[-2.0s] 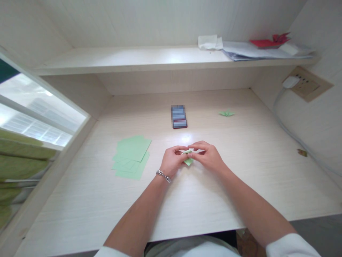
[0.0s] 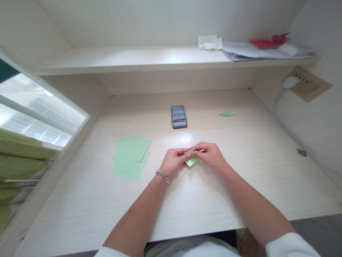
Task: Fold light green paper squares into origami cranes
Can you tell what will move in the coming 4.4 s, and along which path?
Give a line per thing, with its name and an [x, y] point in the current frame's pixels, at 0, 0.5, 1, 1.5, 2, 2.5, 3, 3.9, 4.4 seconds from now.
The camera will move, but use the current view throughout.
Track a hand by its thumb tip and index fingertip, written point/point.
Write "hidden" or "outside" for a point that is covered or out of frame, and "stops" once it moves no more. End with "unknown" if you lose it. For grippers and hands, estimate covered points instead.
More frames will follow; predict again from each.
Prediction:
right hand: [192, 153]/[189, 151] [191, 153]/[189, 151] [192, 151]/[191, 152] [198, 143]/[192, 146] [192, 151]/[190, 148] stops

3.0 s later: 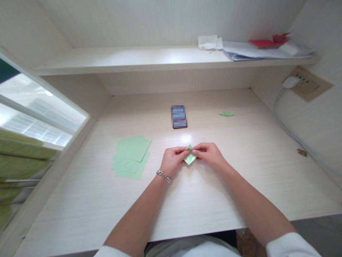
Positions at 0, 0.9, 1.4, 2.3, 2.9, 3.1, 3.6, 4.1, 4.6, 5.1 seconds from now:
partly folded light green origami paper: [190, 156] [191, 155] [192, 155] [191, 149] [194, 154] [193, 155] [193, 147] [190, 148] stops
left hand: [192, 152]/[192, 150] [191, 153]/[192, 148] [191, 152]/[191, 149] [195, 157]/[190, 146] [198, 160]/[194, 150] [198, 159]/[193, 149] [190, 151]/[188, 143] [191, 151]/[188, 152] [195, 154]/[191, 149] [193, 154]/[189, 148]
right hand: [192, 153]/[190, 152] [195, 152]/[194, 149] [194, 152]/[195, 149] [194, 150]/[195, 144] [192, 151]/[195, 145] [194, 149]/[195, 143] [196, 149]/[196, 141] [198, 142]/[195, 145] [195, 147]/[193, 141] [194, 150]/[194, 146]

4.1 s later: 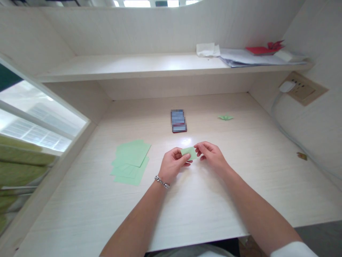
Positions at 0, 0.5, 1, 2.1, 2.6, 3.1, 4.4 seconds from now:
left hand: [191, 156]/[187, 156] [195, 158]/[190, 154] [193, 159]/[189, 152] [191, 164]/[194, 151] [192, 158]/[191, 149] [185, 156]/[186, 149] [183, 157]/[184, 149]
right hand: [198, 147]/[194, 149] [195, 151]/[193, 145] [193, 155]/[193, 150] [194, 159]/[191, 155] [193, 158]/[192, 154] [192, 158]/[188, 158] [192, 159]/[187, 157]

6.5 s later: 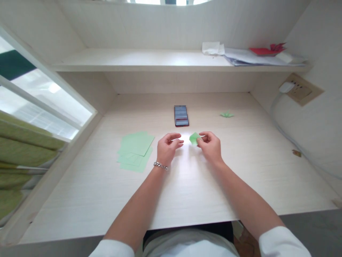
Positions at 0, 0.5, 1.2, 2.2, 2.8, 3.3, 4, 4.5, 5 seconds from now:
partly folded light green origami paper: [194, 138] [192, 140] [185, 146] [189, 146] [189, 145] [189, 147] stops
left hand: [180, 141]/[180, 136] [189, 142]/[187, 135] [187, 142]/[186, 141] [191, 149]/[191, 142] [193, 148]/[192, 141] [194, 151]/[190, 141] [195, 157]/[191, 141] [194, 153]/[192, 143] [195, 153]/[194, 147]
right hand: [198, 140]/[199, 135] [190, 144]/[194, 139] [191, 142]/[189, 140] [192, 143]/[189, 142] stops

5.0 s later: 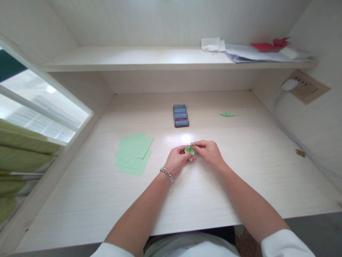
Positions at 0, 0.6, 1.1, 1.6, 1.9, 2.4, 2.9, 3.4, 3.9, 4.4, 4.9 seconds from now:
left hand: [195, 155]/[195, 149] [195, 157]/[195, 154] [195, 153]/[194, 147] [195, 152]/[194, 145] [188, 145]/[193, 141] [192, 149]/[194, 144] [192, 147]/[193, 147] [193, 149]/[193, 145] [191, 146]/[192, 147] [191, 146]/[191, 146] [193, 150]/[191, 142]

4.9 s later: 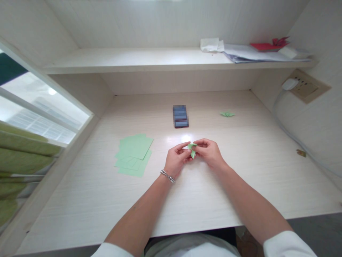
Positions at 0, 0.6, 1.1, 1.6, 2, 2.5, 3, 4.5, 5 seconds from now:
left hand: [193, 151]/[191, 143] [194, 151]/[191, 143] [193, 151]/[192, 145] [194, 152]/[194, 146] [192, 149]/[192, 146] [194, 152]/[191, 144] [196, 155]/[191, 144] [192, 150]/[192, 148] [193, 152]/[192, 150]
right hand: [192, 147]/[194, 144] [192, 147]/[194, 144] [192, 149]/[194, 146] [192, 149]/[194, 146] [192, 149]/[193, 146] [193, 147]/[195, 144] [194, 146]/[196, 143] [192, 150]/[194, 148] [190, 154]/[194, 155]

